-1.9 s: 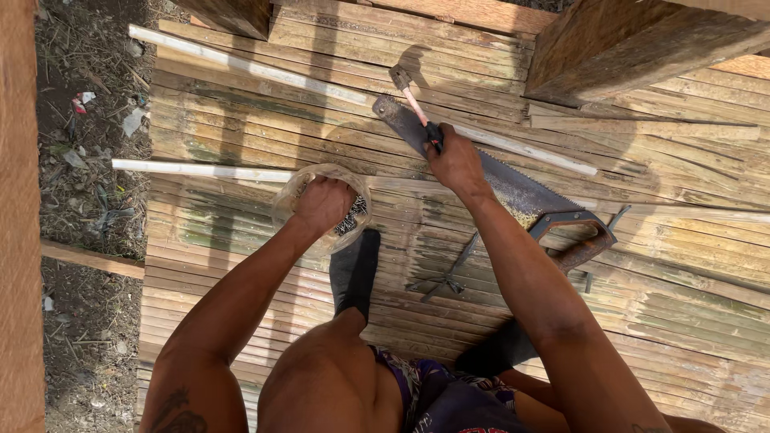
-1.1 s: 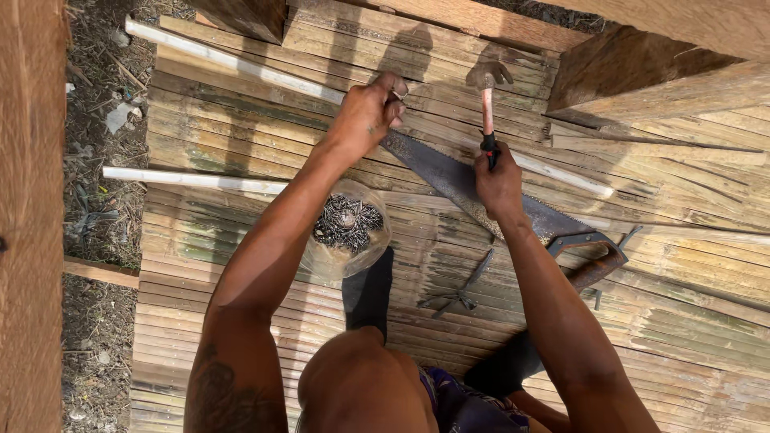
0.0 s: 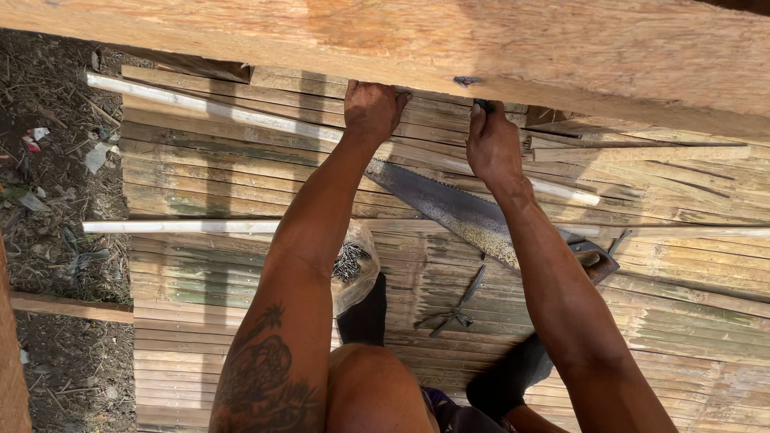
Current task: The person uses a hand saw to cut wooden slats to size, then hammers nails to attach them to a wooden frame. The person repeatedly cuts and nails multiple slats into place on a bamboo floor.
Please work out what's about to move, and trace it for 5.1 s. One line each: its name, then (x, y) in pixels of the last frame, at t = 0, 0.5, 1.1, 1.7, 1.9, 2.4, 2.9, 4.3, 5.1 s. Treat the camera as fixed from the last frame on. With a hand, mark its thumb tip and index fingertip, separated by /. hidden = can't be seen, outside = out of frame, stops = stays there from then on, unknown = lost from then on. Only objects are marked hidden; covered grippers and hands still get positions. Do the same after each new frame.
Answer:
claw hammer with black grip: (484, 107) (487, 113) (447, 116) (431, 111) (373, 103) (355, 56) (317, 35) (301, 39) (403, 109)
left hand: (407, 97)/(384, 98) (373, 139)/(370, 134) (343, 237)/(349, 218) (331, 241)/(344, 227) (337, 217)/(339, 204) (286, 41)/(284, 36) (297, 36)/(302, 44) (346, 232)/(350, 227) (348, 92)/(348, 86)
right hand: (475, 116)/(477, 123) (477, 124)/(480, 119) (452, 137)/(456, 139) (438, 133)/(447, 133) (404, 123)/(416, 119) (391, 76)/(398, 64) (344, 58)/(344, 52) (318, 51)/(321, 49) (419, 139)/(424, 143)

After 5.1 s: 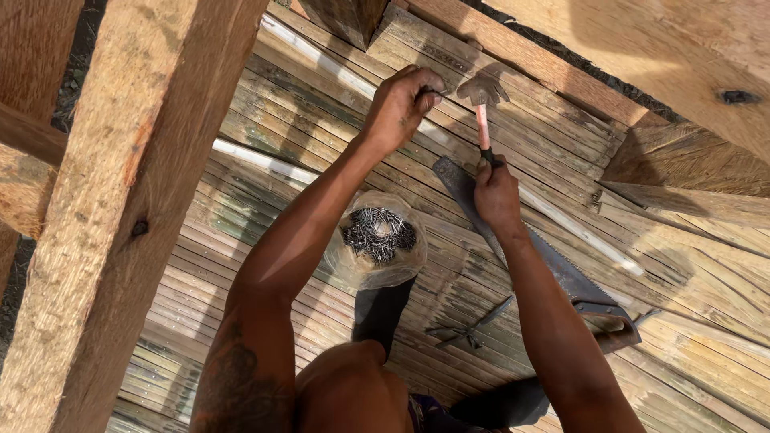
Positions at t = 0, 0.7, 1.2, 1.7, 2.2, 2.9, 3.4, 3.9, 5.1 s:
claw hammer with black grip: (484, 130) (503, 95) (504, 90) (545, 103) (525, 98) (475, 232) (483, 262) stops
hand saw: (541, 255) (541, 255) (541, 255) (541, 255) (541, 255) (541, 255) (541, 255) (686, 400) (719, 341)
pale bamboo slat: (439, 136) (439, 136) (439, 136) (439, 136) (439, 136) (438, 139) (487, 156) (480, 133) (503, 136)
left hand: (439, 98)/(441, 93) (444, 58)/(445, 50) (456, 78)/(445, 43) (449, 88)/(441, 51) (433, 80)/(440, 46) (483, 182)/(503, 172) (539, 209)/(561, 188) (538, 173)/(567, 173) (578, 193)/(582, 174)
right hand: (483, 163)/(484, 167) (497, 120)/(497, 129) (497, 112)/(499, 118) (532, 97)/(527, 97) (514, 113)/(505, 133) (485, 261)/(499, 249) (537, 339)/(572, 329) (618, 392)/(616, 394) (552, 329)/(555, 329)

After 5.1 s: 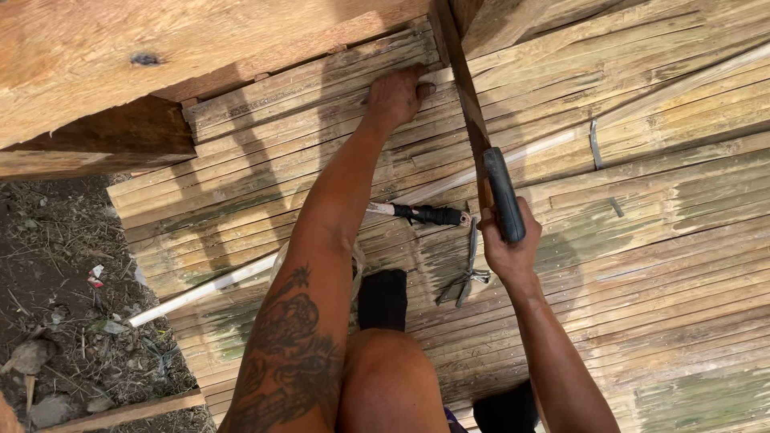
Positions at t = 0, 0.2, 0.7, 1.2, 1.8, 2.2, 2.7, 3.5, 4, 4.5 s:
claw hammer with black grip: (403, 212) (403, 212) (403, 212) (403, 212) (403, 212) (403, 212) (403, 212) (391, 196) (394, 192) (384, 99)
hand saw: (479, 138) (469, 142) (468, 94) (476, 142) (459, 80) (457, 108) (511, 152) (543, 156) stops
pale bamboo slat: (331, 111) (327, 118) (327, 113) (323, 120) (315, 114) (320, 117) (294, 135) hidden hidden hidden
left hand: (430, 88)/(424, 70) (440, 89)/(419, 75) (433, 76)/(413, 78) (432, 76)/(412, 74) (430, 78)/(411, 91) (436, 73)/(415, 88) (364, 113)/(355, 95) (352, 47)/(347, 38) (341, 31)/(339, 24) (318, 122)/(322, 113)
right hand: (484, 215)/(490, 212) (475, 219)/(481, 219) (463, 177)/(468, 185) (478, 205)/(480, 197) (469, 168)/(470, 170) (468, 185)/(469, 179) (558, 255)/(571, 249) (399, 209)/(399, 182) (409, 204)/(410, 186) (388, 111)/(388, 105)

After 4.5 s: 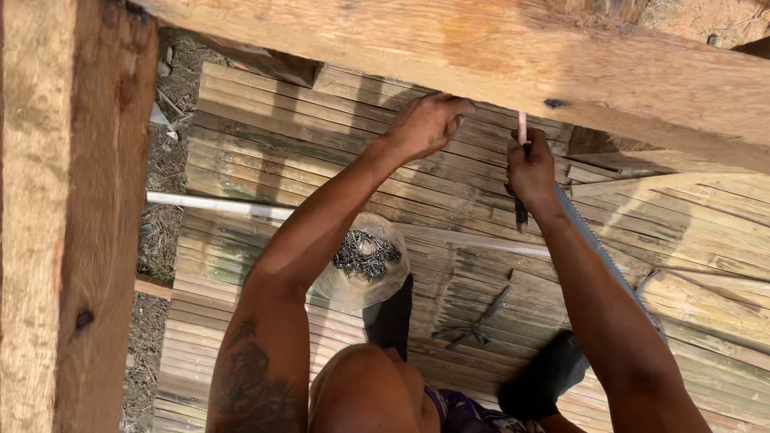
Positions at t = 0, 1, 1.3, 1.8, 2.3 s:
claw hammer with black grip: (522, 138) (546, 142) (595, 178) (594, 191) (581, 185)
left hand: (455, 120)/(462, 115) (431, 212)/(436, 206) (535, 109)/(545, 98) (576, 105)/(574, 85) (572, 103)/(571, 82)
right hand: (511, 148)/(513, 141) (530, 154)/(534, 148) (575, 195)/(588, 181) (582, 203)/(587, 198) (575, 175)/(568, 178)

